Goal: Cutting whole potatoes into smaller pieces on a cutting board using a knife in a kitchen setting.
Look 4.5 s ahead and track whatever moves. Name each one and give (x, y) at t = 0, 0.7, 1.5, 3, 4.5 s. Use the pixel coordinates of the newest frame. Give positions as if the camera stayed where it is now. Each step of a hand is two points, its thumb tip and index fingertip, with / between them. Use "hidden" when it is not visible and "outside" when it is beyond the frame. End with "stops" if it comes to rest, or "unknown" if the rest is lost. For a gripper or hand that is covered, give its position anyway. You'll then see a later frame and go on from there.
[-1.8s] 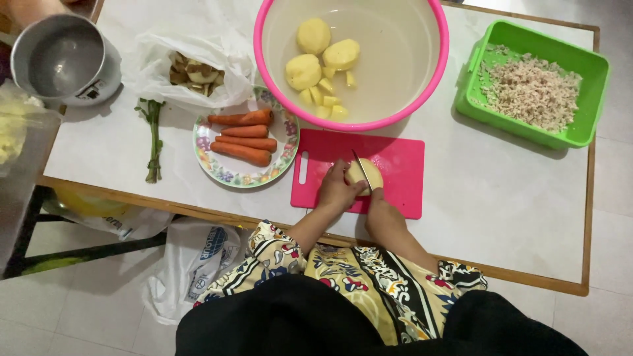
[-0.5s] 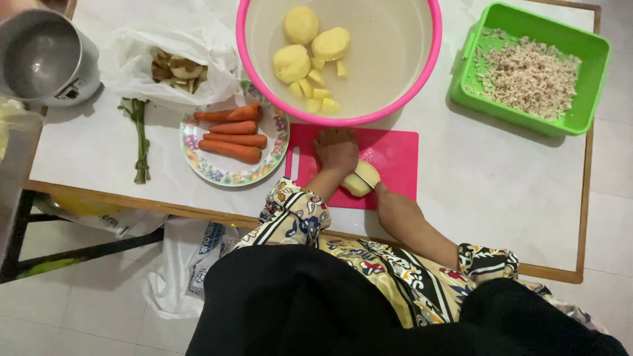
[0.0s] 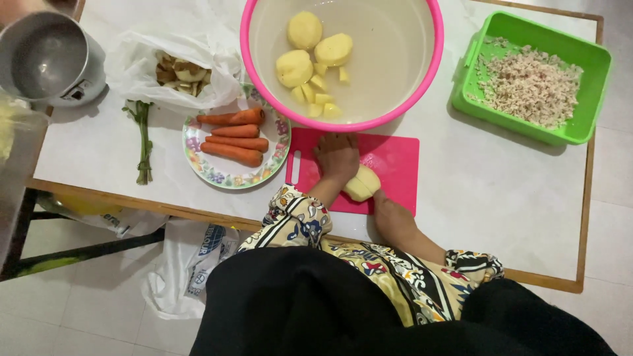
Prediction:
kitchen knife: (365, 184) (367, 186) (365, 190) (369, 173) (349, 181)
peeled potato: (362, 183) (362, 183) (362, 183) (342, 180) (338, 170)
left hand: (352, 140)/(346, 143) (342, 138)/(338, 144) (343, 153)/(327, 152) (350, 181)/(335, 163) (342, 181)/(358, 173)
right hand: (383, 209)/(379, 206) (391, 209)/(387, 208) (389, 205)/(386, 206) (382, 211)/(384, 201) (355, 198)/(355, 192)

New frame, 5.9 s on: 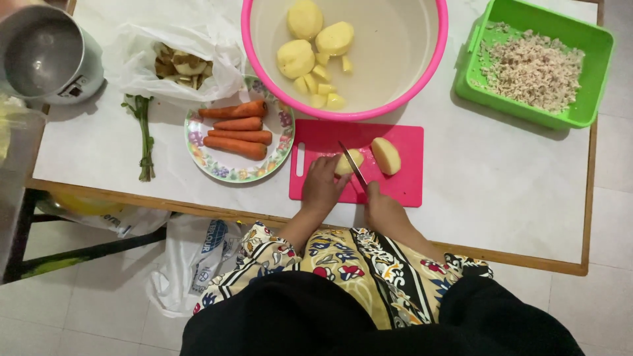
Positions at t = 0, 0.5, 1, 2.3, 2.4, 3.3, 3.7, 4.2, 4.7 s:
kitchen knife: (355, 168) (354, 167) (351, 162) (415, 181) (418, 178) (439, 175) (424, 169) (369, 161) (364, 171)
peeled potato: (348, 162) (348, 162) (352, 161) (351, 150) (345, 147) (344, 113) (344, 97) stops
peeled potato half: (386, 156) (386, 156) (386, 156) (386, 156) (386, 156) (386, 156) (383, 159) (355, 167) (354, 167)
left hand: (348, 177)/(339, 155) (350, 178)/(340, 157) (347, 177)/(339, 157) (356, 164)/(358, 148) (356, 162)/(357, 145) (373, 79)/(375, 74) (398, 171)/(385, 150) (360, 176)/(342, 152) (360, 171)/(343, 156)
right hand: (369, 208)/(371, 198) (371, 205)/(370, 196) (368, 199)/(367, 189) (435, 216)/(436, 212) (434, 214)/(435, 209) (444, 209)/(444, 206) (429, 202)/(428, 198) (386, 196)/(383, 185) (381, 211)/(381, 200)

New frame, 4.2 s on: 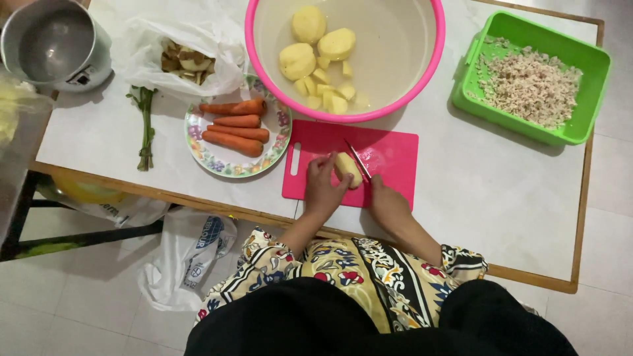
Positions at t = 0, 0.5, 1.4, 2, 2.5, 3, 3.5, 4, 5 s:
kitchen knife: (360, 163) (356, 173) (349, 167) (358, 182) (389, 173) (365, 162) (364, 170) (356, 165) (367, 180)
peeled potato half: (347, 169) (346, 169) (348, 167) (352, 175) (345, 161) (347, 163) (350, 166) (352, 163) (357, 159)
left hand: (351, 178)/(335, 153) (352, 173)/(336, 157) (350, 173)/(337, 157) (345, 185)/(361, 171) (341, 178)/(333, 142) (342, 178)/(332, 156) (347, 181)/(339, 161) (348, 180)/(340, 161) (356, 173)/(368, 164)
right hand: (375, 198)/(373, 188) (369, 213)/(370, 203) (363, 200)/(363, 191) (369, 203)/(367, 198) (400, 211)/(404, 200) (377, 205)/(377, 189) (381, 207)/(378, 198) (374, 198)/(371, 190) (384, 209)/(380, 201)

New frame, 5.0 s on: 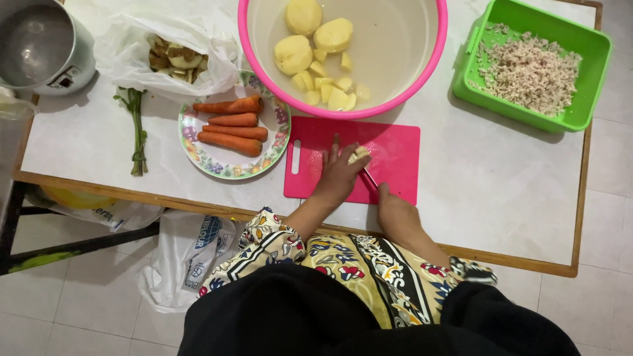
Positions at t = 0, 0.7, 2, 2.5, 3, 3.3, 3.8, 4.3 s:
kitchen knife: (369, 177) (352, 166) (350, 172) (373, 192) (412, 197) (421, 191) (419, 180) (427, 176)
peeled potato half: (358, 156) (351, 164) (352, 163) (358, 160) (363, 157) (336, 141) hidden hidden
peeled potato: (333, 35) (333, 35) (333, 35) (333, 35) (333, 35) (333, 35) (333, 35) (345, 56)
left hand: (357, 171)/(369, 161) (343, 180)/(336, 165) (343, 180)/(335, 150) (346, 187)/(366, 152) (369, 163)/(361, 148) (348, 135)/(336, 140) (387, 62)/(369, 64) (349, 42)/(365, 29)
right hand: (387, 206)/(383, 198) (373, 204)/(370, 195) (366, 202)/(363, 194) (392, 233)/(398, 218) (426, 234)/(428, 226) (433, 228)/(435, 221) (426, 212)/(425, 211) (430, 208)/(431, 207)

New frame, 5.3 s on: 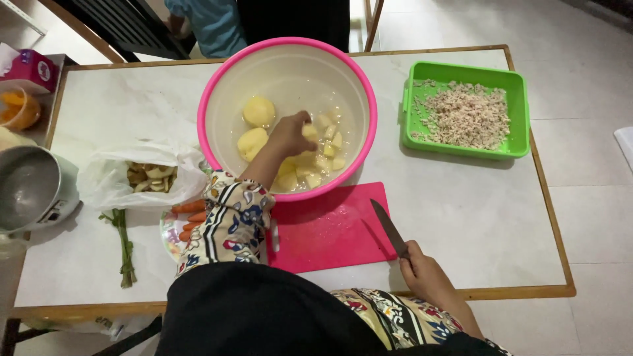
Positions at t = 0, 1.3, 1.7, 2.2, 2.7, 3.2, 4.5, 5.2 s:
kitchen knife: (391, 230) (342, 231) (345, 246) (340, 246) (339, 248) (333, 240) (331, 237) (344, 246)
peeled potato: (306, 133) (332, 252) (329, 246) (328, 248) (326, 250) (328, 249) (323, 256) (322, 255)
left hand: (315, 148)/(309, 122) (337, 254)/(328, 230) (338, 248)/(317, 229) (336, 249)/(316, 235) (335, 248)/(315, 236) (334, 248)/(316, 236) (333, 249)/(313, 234) (312, 203)/(309, 205)
right hand: (403, 262)/(402, 255) (355, 262)/(356, 251) (370, 279)/(367, 270) (370, 284)/(368, 275) (373, 284)/(368, 275) (361, 270)/(357, 261) (353, 268)/(352, 256) (371, 262)/(370, 257)

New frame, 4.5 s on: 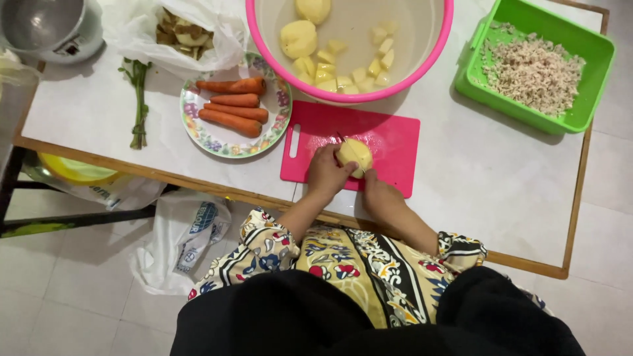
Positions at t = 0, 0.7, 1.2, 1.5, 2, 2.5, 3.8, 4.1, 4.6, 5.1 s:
kitchen knife: (356, 156) (365, 169) (368, 168) (365, 161) (368, 153) (352, 145) (344, 164) (351, 172) (358, 175) (359, 174)
peeled potato: (354, 157) (358, 151) (358, 151) (358, 151) (341, 145) (340, 153) (342, 154) (349, 165) (354, 164) (354, 164)
left hand: (356, 166)/(339, 147) (347, 116)/(342, 120) (345, 112)/(344, 118) (343, 134)/(337, 126) (345, 160)/(337, 146) (336, 155)/(326, 153) (343, 169)/(338, 141) (346, 175)/(355, 161) (354, 177)/(363, 171) (353, 177)/(361, 170)
right hand: (369, 191)/(371, 181) (388, 191)/(387, 188) (387, 187)/(384, 184) (381, 182)/(385, 180) (382, 180)/(385, 178) (364, 181)/(367, 173) (360, 187)/(360, 184) (366, 191)/(363, 185) (372, 189)/(369, 186) (372, 194)/(366, 183)

